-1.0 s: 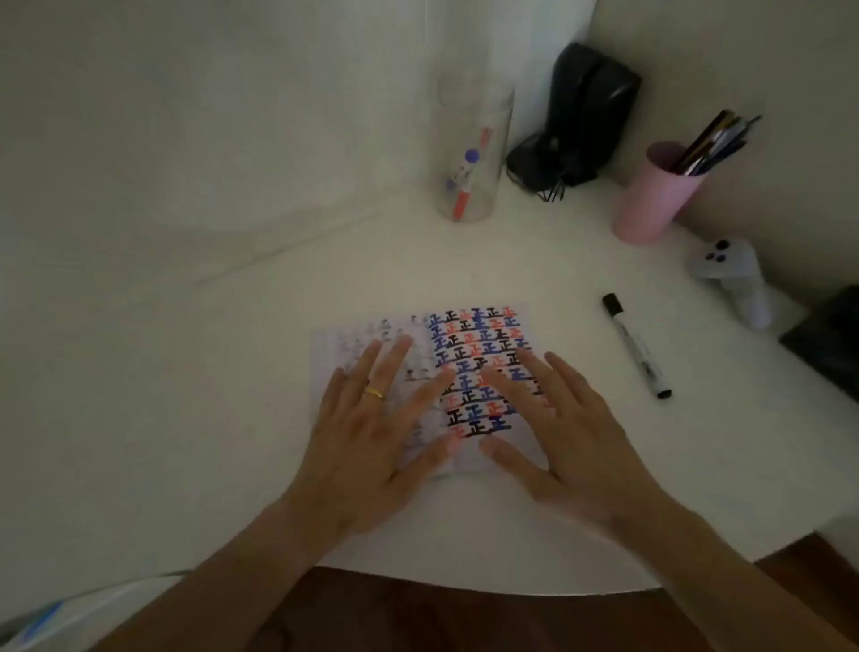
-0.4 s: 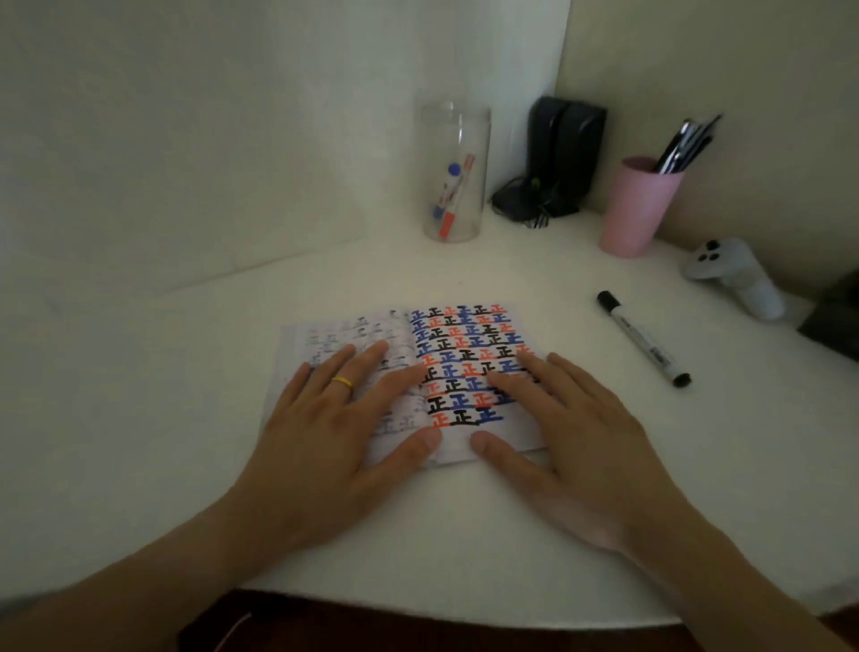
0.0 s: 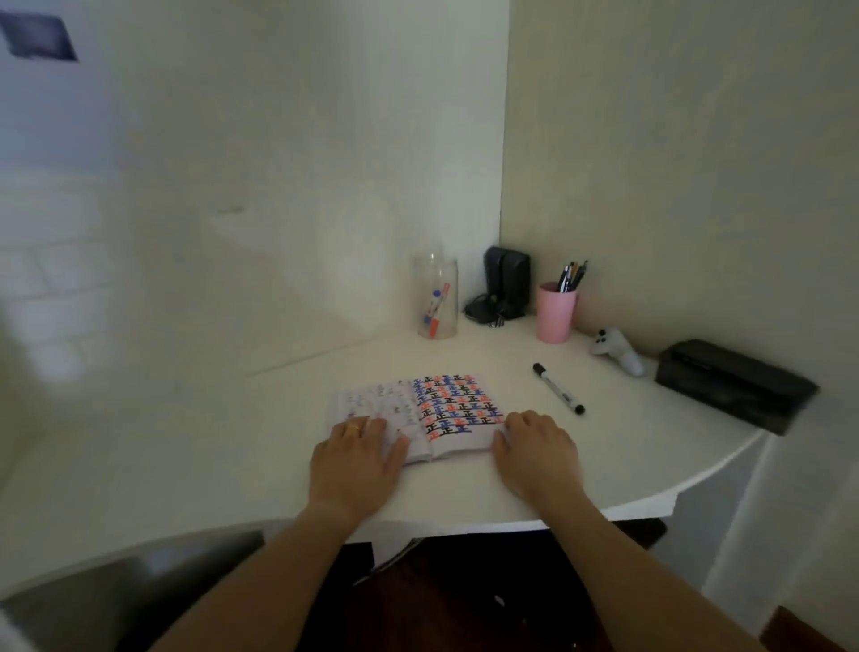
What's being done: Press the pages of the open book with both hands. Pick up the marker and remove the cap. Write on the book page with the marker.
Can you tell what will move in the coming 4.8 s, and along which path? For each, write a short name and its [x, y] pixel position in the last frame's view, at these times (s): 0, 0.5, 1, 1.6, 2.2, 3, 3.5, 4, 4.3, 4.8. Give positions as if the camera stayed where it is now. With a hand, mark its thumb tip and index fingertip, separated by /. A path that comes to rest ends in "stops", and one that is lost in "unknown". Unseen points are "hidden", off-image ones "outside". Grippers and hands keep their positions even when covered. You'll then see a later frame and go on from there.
white whiteboard marker with black end: [558, 390] [552, 386] [546, 383] [457, 366] [464, 356] [468, 350] [498, 339] [523, 396] stops
black marker cap: [540, 370] [540, 370] [533, 371] [488, 374] [436, 379] [446, 370] [423, 366] [436, 410] stops
left hand: [403, 441]/[381, 435] [428, 391]/[418, 391] [435, 398]/[434, 390] [432, 367]/[429, 358] [442, 376]/[440, 370] [442, 370]/[432, 380] [415, 353]/[408, 384] [439, 411]/[444, 401] stops
right hand: [501, 429]/[512, 432] [509, 391]/[514, 373] [536, 372]/[530, 364] [462, 361]/[467, 363] [452, 353]/[445, 363] [459, 343]/[449, 359] [491, 330]/[478, 335] [490, 409]/[487, 409] [488, 413]/[487, 414] [492, 415]/[491, 415]

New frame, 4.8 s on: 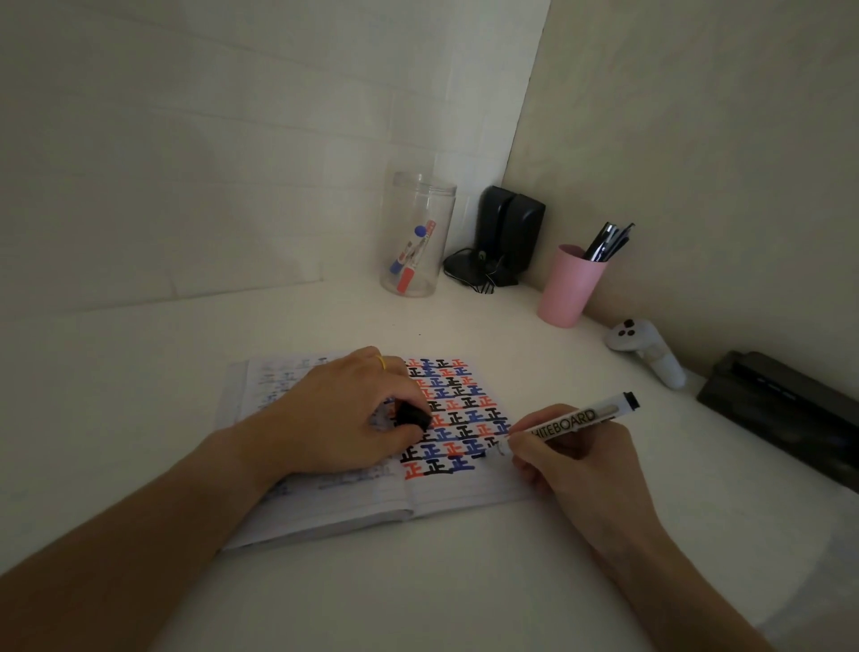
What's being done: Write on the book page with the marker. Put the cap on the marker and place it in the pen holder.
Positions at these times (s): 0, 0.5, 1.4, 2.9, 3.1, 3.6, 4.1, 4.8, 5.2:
white whiteboard marker with black end: [564, 426] [565, 425] [570, 425] [477, 348] [478, 347] [470, 351] [472, 336] [420, 155] [409, 235]
black marker cap: [412, 415] [412, 415] [411, 416] [400, 353] [401, 351] [408, 363] [412, 276] [416, 190] [419, 220]
left hand: [431, 430]/[437, 411] [430, 429]/[437, 411] [430, 431]/[434, 413] [408, 360]/[400, 341] [408, 360]/[401, 339] [415, 339]/[401, 383] [447, 357]/[414, 411] [352, 313]/[336, 330] [354, 316]/[335, 331]
right hand: [512, 441]/[512, 443] [513, 443]/[514, 447] [515, 444]/[518, 453] [480, 348]/[466, 342] [483, 346]/[466, 340] [466, 353]/[445, 347] [468, 340]/[468, 312] [435, 138]/[439, 128] [429, 171]/[426, 172]

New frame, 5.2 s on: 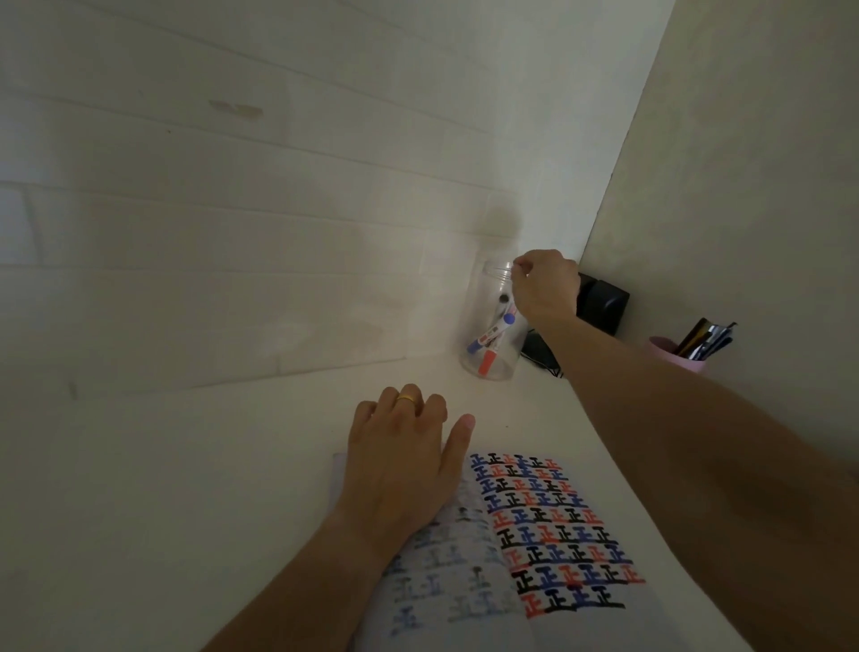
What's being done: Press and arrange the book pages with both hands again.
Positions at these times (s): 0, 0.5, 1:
black marker cap: [515, 313] [524, 360] [524, 360]
left hand: [463, 418]/[436, 426] [503, 488]/[472, 458] outside/[445, 587]
right hand: [523, 265]/[518, 265] [640, 413]/[634, 398] [652, 646]/[666, 612]

